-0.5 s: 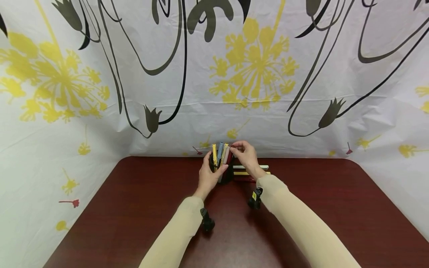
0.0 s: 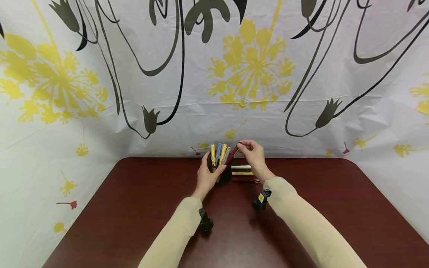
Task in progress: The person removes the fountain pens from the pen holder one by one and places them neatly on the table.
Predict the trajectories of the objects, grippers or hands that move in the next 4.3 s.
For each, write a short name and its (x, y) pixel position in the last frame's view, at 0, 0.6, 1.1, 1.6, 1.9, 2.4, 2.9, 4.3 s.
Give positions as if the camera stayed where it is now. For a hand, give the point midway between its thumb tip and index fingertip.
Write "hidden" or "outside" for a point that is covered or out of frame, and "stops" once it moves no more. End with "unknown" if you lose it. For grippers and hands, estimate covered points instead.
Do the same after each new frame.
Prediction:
dark red fountain pen: (231, 156) (243, 154) (252, 160) (255, 173) (254, 180) (252, 183) (252, 184) (252, 187)
right hand: (243, 144) (265, 145) (276, 156) (278, 169) (276, 175) (275, 180) (274, 184) (273, 187)

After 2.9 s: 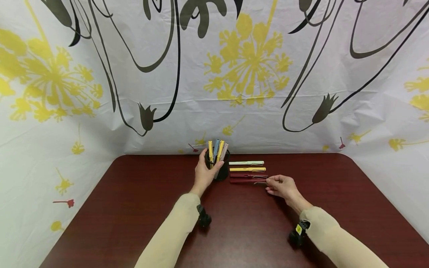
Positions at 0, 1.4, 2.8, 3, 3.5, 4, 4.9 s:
right hand: (271, 180) (270, 183) (272, 182) (271, 182) (271, 181) (271, 181) (265, 166)

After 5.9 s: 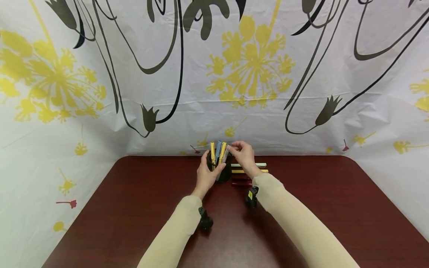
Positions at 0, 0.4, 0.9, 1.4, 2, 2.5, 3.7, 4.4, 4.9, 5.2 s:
pale pink fountain pen: (225, 156) (225, 156) (225, 157) (226, 157) (231, 153) (249, 152) (254, 187) (253, 191) stops
right hand: (233, 146) (231, 146) (230, 146) (233, 147) (250, 139) (271, 145) (275, 182) (274, 192) stops

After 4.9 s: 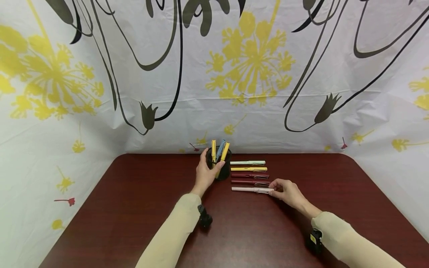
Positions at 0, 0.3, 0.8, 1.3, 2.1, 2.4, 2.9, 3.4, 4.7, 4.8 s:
right hand: (273, 191) (273, 191) (273, 192) (273, 191) (273, 191) (273, 191) (273, 191) (273, 190) (257, 165) (252, 160)

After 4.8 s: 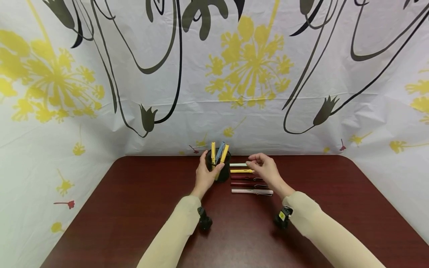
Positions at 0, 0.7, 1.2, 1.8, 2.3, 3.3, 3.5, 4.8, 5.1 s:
yellow fountain pen: (224, 154) (224, 154) (223, 156) (223, 158) (224, 159) (226, 161) (226, 160) (252, 163) (252, 176)
right hand: (251, 161) (232, 147) (229, 145) (230, 146) (230, 148) (232, 151) (233, 152) (274, 160) (275, 172)

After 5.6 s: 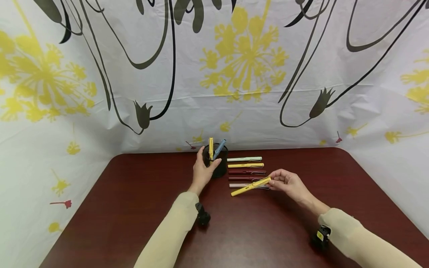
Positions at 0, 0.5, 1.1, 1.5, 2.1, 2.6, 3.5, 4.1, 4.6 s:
right hand: (273, 180) (275, 186) (275, 188) (275, 191) stops

